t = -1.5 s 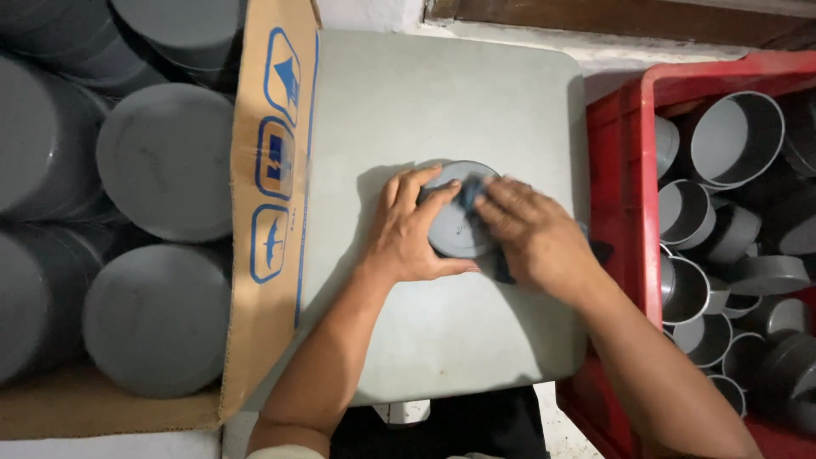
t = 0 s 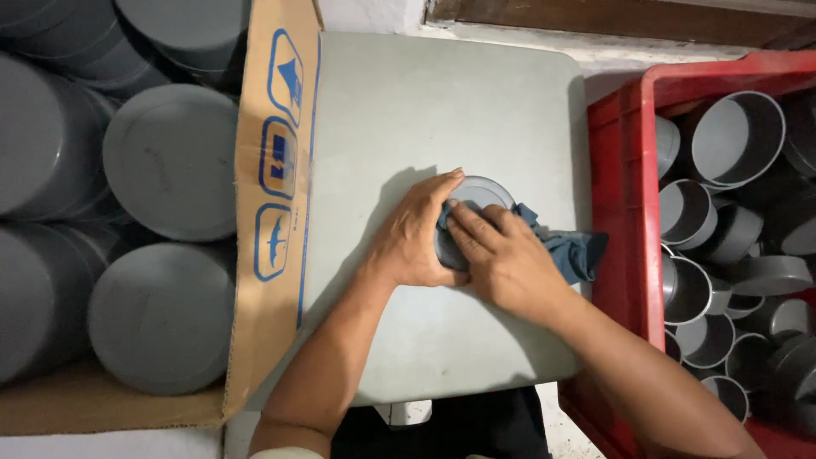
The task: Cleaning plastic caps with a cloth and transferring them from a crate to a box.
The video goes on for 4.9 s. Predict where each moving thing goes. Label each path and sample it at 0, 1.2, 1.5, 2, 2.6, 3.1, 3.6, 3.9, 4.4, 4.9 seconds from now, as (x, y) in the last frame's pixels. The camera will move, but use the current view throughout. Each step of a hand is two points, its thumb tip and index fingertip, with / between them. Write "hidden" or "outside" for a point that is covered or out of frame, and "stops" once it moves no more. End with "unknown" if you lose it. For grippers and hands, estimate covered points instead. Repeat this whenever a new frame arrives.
gray plastic cap: (474, 222) (464, 221) (458, 226) (466, 224) (464, 218) (463, 215) stops
dark blue cloth: (556, 247) (508, 230) (549, 238) (510, 233) (510, 235) (505, 235) (501, 241) (552, 242) (556, 238) (551, 235)
left hand: (470, 273)/(461, 178) (476, 277)/(465, 202) (473, 275)/(455, 201) (472, 276)/(459, 207) stops
right hand: (451, 270)/(456, 221) (508, 225)/(488, 186) (495, 233)/(470, 199) (507, 235)/(485, 210) (502, 233)/(484, 209) (502, 232)/(485, 207) (507, 238)/(492, 222) (478, 268)/(457, 262) (486, 258)/(470, 254) (509, 268)/(476, 217)

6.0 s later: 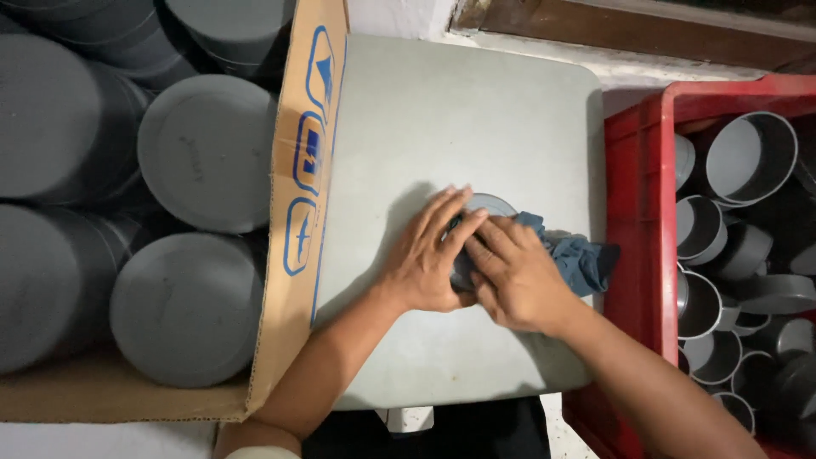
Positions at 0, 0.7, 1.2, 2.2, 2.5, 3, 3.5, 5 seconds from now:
gray plastic cap: (476, 240) (470, 228) (478, 240) (468, 219) (471, 221) (474, 230) (475, 224) (470, 217)
dark blue cloth: (562, 255) (570, 258) (526, 263) (523, 261) (579, 259) (523, 265) (578, 257) (548, 264)
left hand: (481, 286)/(488, 210) (481, 277)/(472, 205) (482, 290)/(485, 216) (484, 266)/(471, 206) (484, 268)/(474, 209) (488, 279)/(480, 221) (483, 273)/(476, 215) (473, 267)/(474, 213)
right hand: (470, 276)/(460, 234) (472, 279)/(468, 253) (502, 223)/(499, 214) (505, 222)/(508, 214) (488, 254)/(488, 238) (514, 212)/(514, 203) (493, 244)/(493, 233) (493, 242)/(500, 237)

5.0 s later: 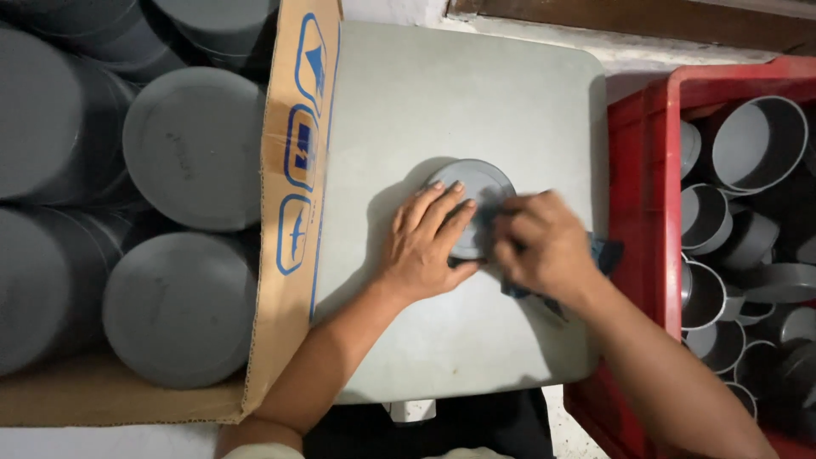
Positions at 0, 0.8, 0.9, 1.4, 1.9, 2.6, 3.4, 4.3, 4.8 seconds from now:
gray plastic cap: (469, 209) (474, 215) (476, 214) (471, 211) (470, 212) (459, 199) (470, 217) (469, 250) (468, 259)
dark blue cloth: (548, 256) (578, 251) (582, 254) (579, 260) (533, 261) (518, 226) (522, 224) (522, 247) (518, 251)
left hand: (473, 260)/(473, 205) (483, 265)/(478, 203) (483, 264)/(478, 203) (483, 260)/(474, 205) (482, 260)/(477, 207) (473, 249)/(464, 198) (479, 261)/(449, 196) (479, 291)/(461, 232) (485, 307)/(463, 240)
right hand: (493, 235)/(499, 230) (474, 259)/(482, 257) (482, 251)/(486, 249) (492, 245)/(499, 244) (516, 222)/(522, 222) (506, 254)/(488, 206) (528, 241)/(526, 196) (542, 235)/(532, 238) (516, 261)/(517, 244)

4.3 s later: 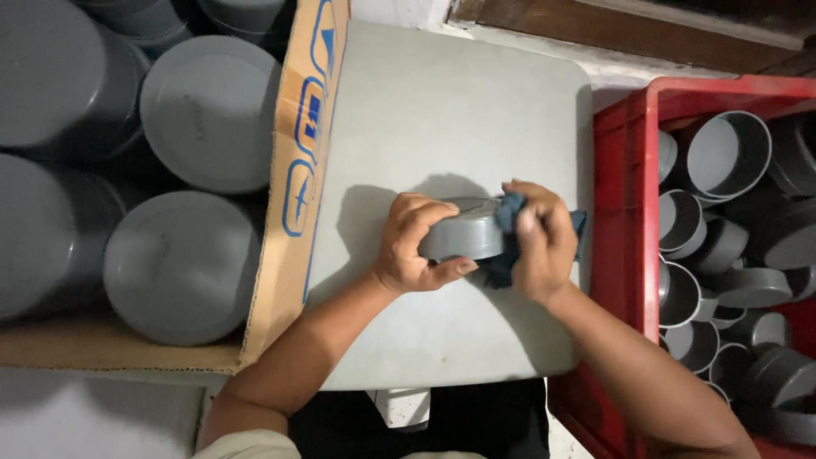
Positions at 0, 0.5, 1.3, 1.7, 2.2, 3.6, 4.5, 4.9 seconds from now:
gray plastic cap: (464, 231) (463, 239) (464, 234) (451, 244) (449, 248) (455, 231) (459, 228) (462, 234)
left hand: (473, 270)/(456, 214) (478, 286)/(458, 221) (451, 266)/(455, 210) (466, 278)/(469, 229) (472, 283)/(471, 229) (447, 257)/(453, 209) (452, 253)/(457, 199) (464, 268)/(466, 208)
right hand: (533, 219)/(523, 224) (508, 243)/(509, 227) (523, 234)/(512, 205) (493, 269)/(491, 236) (484, 276)/(483, 242) (511, 255)/(513, 237) (517, 250)/(520, 233) (512, 259)/(513, 239)

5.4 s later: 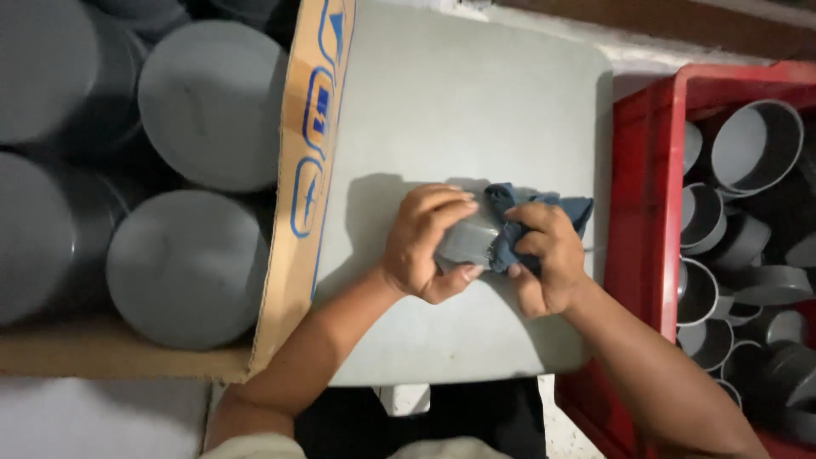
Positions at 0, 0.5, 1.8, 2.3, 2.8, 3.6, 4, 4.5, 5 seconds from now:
gray plastic cap: (471, 236) (473, 230) (470, 249) (472, 247) (473, 246) (470, 241) (469, 202) (460, 203) (474, 210)
dark blue cloth: (520, 224) (518, 231) (527, 217) (527, 216) (525, 215) (529, 208) (533, 222) (505, 209) (499, 208)
left hand: (478, 271)/(478, 207) (487, 276)/(468, 193) (485, 288)/(501, 229) (494, 289)/(501, 229) (483, 287)/(494, 220) (490, 280)/(493, 212) (445, 199)/(438, 161) (483, 256)/(469, 168) (482, 259)/(480, 183)
right hand: (515, 269)/(520, 253) (525, 260)/(530, 239) (500, 280)/(504, 262) (511, 276)/(514, 262) (512, 270)/(511, 255) (498, 267)/(502, 247) (533, 249)/(548, 238) (529, 230)/(518, 175) (507, 220)/(506, 200)

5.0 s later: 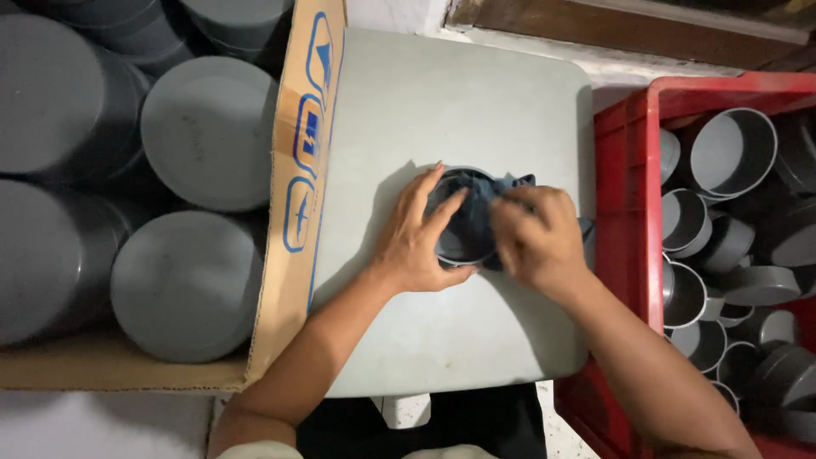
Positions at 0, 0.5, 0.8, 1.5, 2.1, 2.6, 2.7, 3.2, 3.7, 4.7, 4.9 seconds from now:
gray plastic cap: (463, 217) (468, 215) (463, 218) (473, 209) (476, 212) (477, 204) (472, 207) (476, 211) (470, 218) (471, 209) (467, 216)
dark blue cloth: (487, 214) (520, 221) (516, 221) (537, 223) (543, 226) (548, 219) (544, 219) (546, 224) (538, 215) (549, 254) (548, 261)
left hand: (473, 264)/(467, 191) (476, 270)/(461, 197) (463, 269)/(473, 205) (466, 264)/(466, 204) (453, 258)/(466, 205) (451, 251)/(470, 198) (448, 244)/(464, 197) (447, 258)/(466, 210) (458, 264)/(479, 197) (454, 261)/(465, 199) (455, 250)/(462, 193)
right hand: (495, 226)/(493, 206) (455, 279)/(479, 241) (472, 248)/(477, 223) (469, 267)/(463, 241) (472, 289)/(465, 229) (479, 288)/(457, 237) (480, 287)/(453, 243) (474, 294)/(455, 237) (503, 278)/(475, 224) (433, 290)/(467, 220) (436, 300)/(454, 238)

